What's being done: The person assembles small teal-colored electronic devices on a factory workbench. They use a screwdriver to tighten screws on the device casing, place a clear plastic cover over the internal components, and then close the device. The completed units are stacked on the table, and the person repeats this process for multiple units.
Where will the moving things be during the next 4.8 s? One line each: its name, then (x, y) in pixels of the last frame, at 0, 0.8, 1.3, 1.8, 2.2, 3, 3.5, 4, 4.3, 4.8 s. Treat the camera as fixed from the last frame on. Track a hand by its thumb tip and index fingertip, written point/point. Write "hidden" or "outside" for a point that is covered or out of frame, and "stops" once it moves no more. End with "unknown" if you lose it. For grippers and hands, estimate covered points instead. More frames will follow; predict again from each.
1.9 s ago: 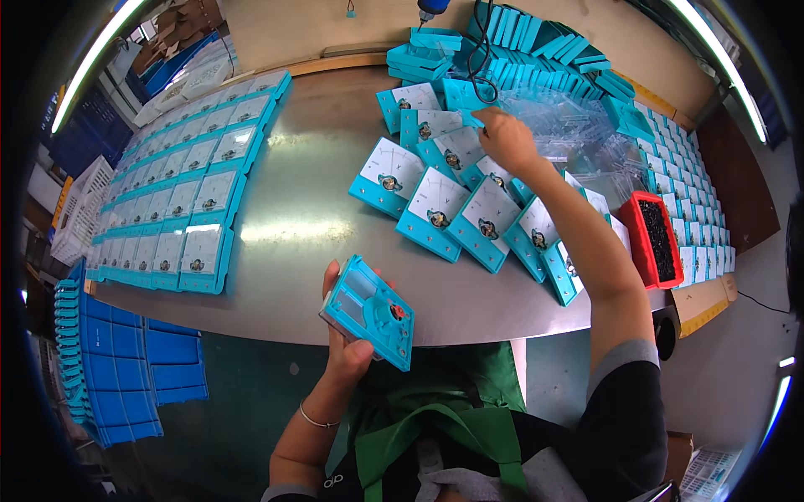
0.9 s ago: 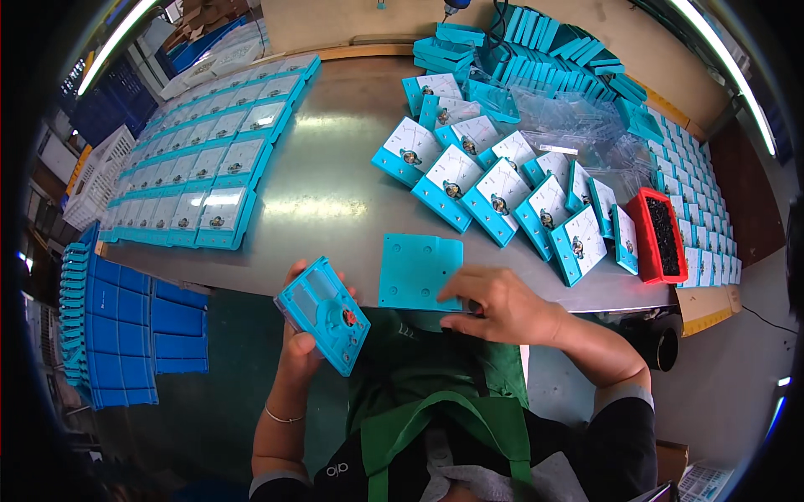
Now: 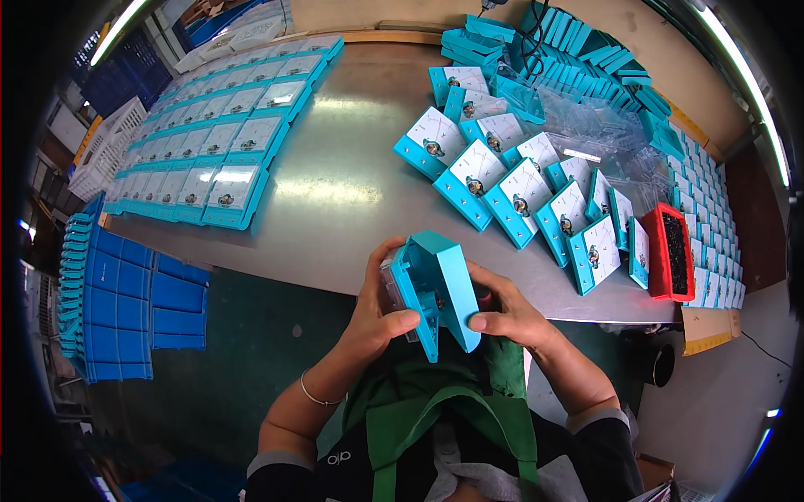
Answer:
teal voltmeter with white dial: (411, 296) (438, 281) (309, 162) (314, 140) stops
teal plastic back case: (448, 286) (445, 289) (317, 173) (321, 151) stops
teal voltmeter with white dial: (431, 143) (431, 143) (431, 143) (428, 143) (428, 269) (457, 290) (450, 263) (440, 355) (453, 328) (453, 333)
clear plastic cover: hidden hidden hidden hidden hidden hidden hidden (450, 297) (451, 272) (453, 265)
red-handled screwdriver: (484, 297) (481, 283) (480, 275) (479, 296) (531, 270) (504, 268) hidden hidden hidden hidden
left hand: (422, 317)/(401, 237) (442, 333)/(443, 289) (308, 197)/(318, 165) (406, 151)/(404, 147) (411, 285)/(416, 265) (447, 314)/(446, 290) (443, 292)/(441, 270) (407, 364)/(425, 351) (417, 341)/(434, 330) (417, 346)/(438, 339)
right hand: (468, 328)/(448, 257) (472, 279)/(462, 261) (450, 286)/(441, 249) (464, 304)/(444, 280) (543, 237)/(534, 203) (514, 230)/(501, 213) (562, 152)/(574, 149) (517, 296)/(510, 283) (540, 260)/(534, 245) (671, 259)/(673, 257)

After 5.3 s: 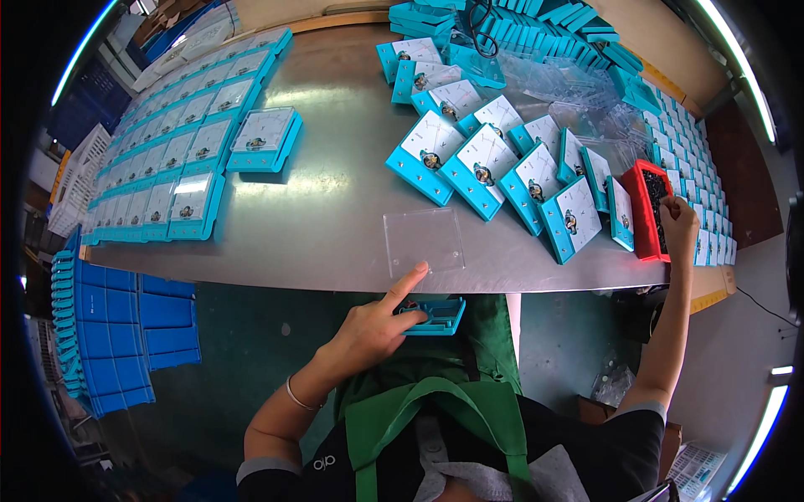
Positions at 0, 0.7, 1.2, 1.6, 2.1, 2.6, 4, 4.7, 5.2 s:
teal voltmeter with white dial: (431, 316) (427, 315) (429, 318) (431, 318) (433, 313) (431, 315) (373, 312) (377, 276) (382, 280)
clear plastic cover: (423, 242) (420, 244) (423, 246) (423, 244) (423, 240) (422, 243) (413, 241) (396, 250) (391, 265)
red-handled screwdriver: hidden (474, 263) (447, 246) (427, 234) (448, 224) (453, 238) (457, 231) (442, 261) (432, 272)
small black screw: hidden hidden hidden hidden (425, 266) (426, 267) (424, 264) (404, 284) hidden
left hand: (399, 334)/(419, 321) (398, 335)/(416, 322) (399, 338)/(418, 324) (403, 334)/(418, 323) (402, 335)/(421, 318) (403, 333)/(421, 319) (371, 341)/(370, 317) (367, 285)/(383, 272) (339, 274)/(386, 272)
right hand: (660, 209)/(660, 202) (438, 277)/(443, 267) (439, 270)/(441, 265) (440, 268)/(438, 250) (416, 241)/(412, 214) (441, 224)/(422, 209) (431, 252)/(425, 220) (418, 300)/(403, 235) (410, 309)/(394, 250)

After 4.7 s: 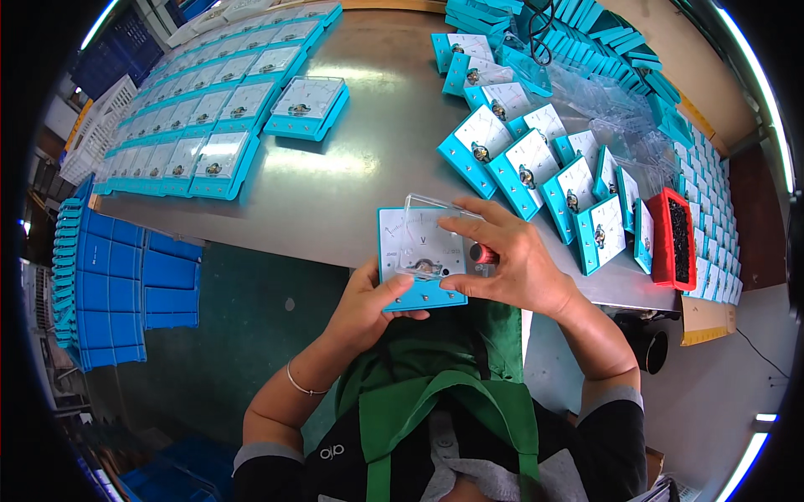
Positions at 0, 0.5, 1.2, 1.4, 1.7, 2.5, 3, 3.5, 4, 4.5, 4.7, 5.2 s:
teal voltmeter with white dial: (421, 259) (421, 263) (437, 283) (450, 288) (451, 288) (441, 260) (407, 217) (397, 212) (342, 260) (334, 279) (372, 271) (393, 268)
teal plastic back case: (524, 72) (524, 72) (524, 72) (524, 72) (524, 72) (524, 72) (524, 72) (535, 62) (452, 235) (425, 225) (443, 239) (437, 254)
clear plastic cover: (440, 236) (428, 250) (439, 271) (448, 276) (451, 275) (438, 250) (369, 215) (331, 232) (295, 249) (302, 271) (347, 258) (370, 258)
red-handled screwdriver: (484, 254) (471, 263) (502, 286) (502, 286) (501, 286) (499, 288) (542, 119) (530, 158) (514, 204) (498, 253) (493, 257) (480, 268)
left hand: (403, 267)/(418, 257) (373, 252)/(421, 257) (421, 316)/(427, 277) (427, 317)/(437, 280) (425, 313)/(439, 280) (418, 292)/(414, 241) (390, 246)/(373, 166) (327, 200)/(391, 166) (291, 254)/(325, 199) (315, 284)/(327, 218) (365, 278)/(370, 210) (398, 275)/(385, 207)
right hand: (454, 289)/(449, 222) (444, 297)/(435, 236) (471, 293)/(467, 267) (449, 317)/(439, 304) (448, 317)/(440, 310) (476, 291)/(470, 289) (515, 123)/(518, 119) (538, 73)/(544, 70) (474, 208)/(471, 206) (433, 281)/(438, 207) (461, 272)/(445, 206) (463, 296)/(440, 229)

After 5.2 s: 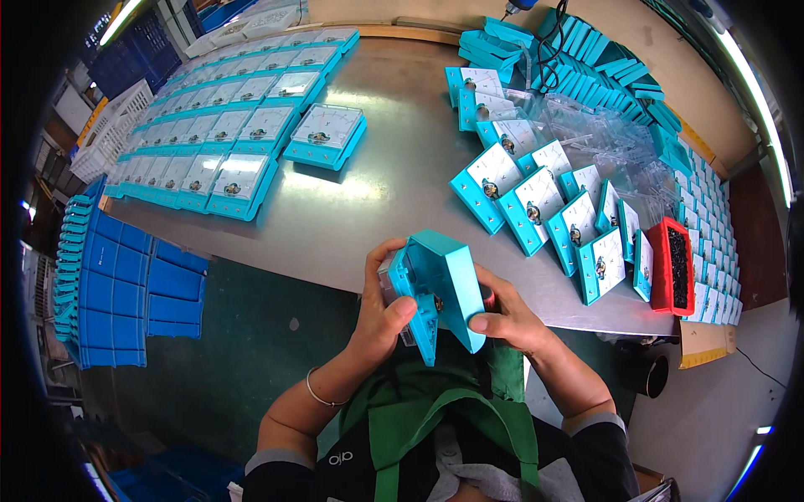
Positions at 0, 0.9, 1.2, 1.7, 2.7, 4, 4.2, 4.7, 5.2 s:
teal voltmeter with white dial: (411, 299) (409, 274) (339, 251) (339, 112) stops
teal plastic back case: (448, 286) (434, 256) (351, 258) (346, 123) stops
teal voltmeter with white dial: (487, 187) (487, 187) (487, 187) (487, 187) (452, 270) (457, 256) (469, 318) (458, 330) (460, 334)
clear plastic cover: (389, 289) (406, 270) (340, 242) (340, 105) stops
clear plastic cover: hidden hidden hidden hidden hidden (572, 123) (494, 214) (460, 263) (464, 267)
red-handled screwdriver: (487, 299) (467, 287) (454, 271) (466, 291) (518, 277) (542, 261) (545, 259) hidden hidden
left hand: (413, 304)/(400, 239) (441, 315)/(421, 259) (361, 298)/(366, 266) (430, 164)/(427, 138) (443, 285)/(445, 269) (447, 292)/(451, 270) (446, 338)/(457, 321) (419, 336)/(436, 329) (420, 346)/(443, 336)
right hand: (471, 325)/(450, 261) (439, 291)/(448, 269) (435, 274)/(427, 261) (445, 300)/(440, 289) (511, 276)/(524, 263) (568, 134)/(581, 116) (535, 253)/(524, 193) (675, 256)/(677, 253) (665, 257)/(666, 257)

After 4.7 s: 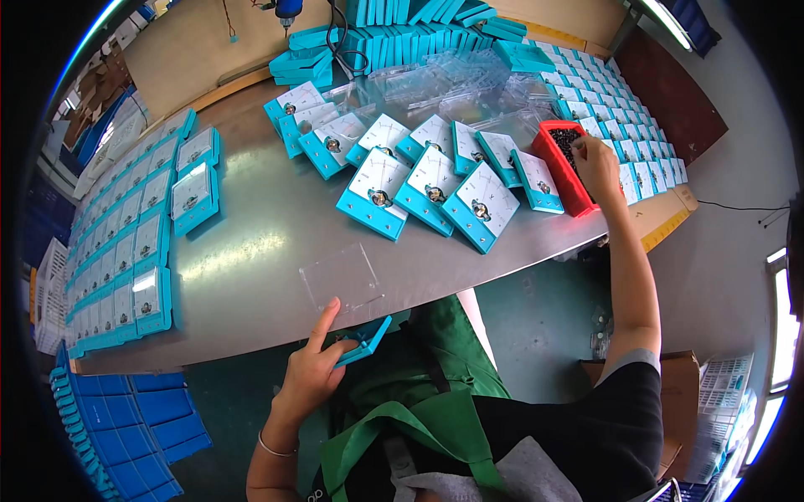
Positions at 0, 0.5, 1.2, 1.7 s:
clear plastic cover: (342, 280) (348, 281) (359, 272) (361, 272)
left hand: (341, 361)/(351, 348) (348, 369)/(360, 352) (359, 367)/(368, 350) (362, 361)/(366, 352)
right hand: (570, 153)/(571, 149) (555, 161)/(557, 160) (379, 295)/(364, 292) (373, 300)/(368, 296)

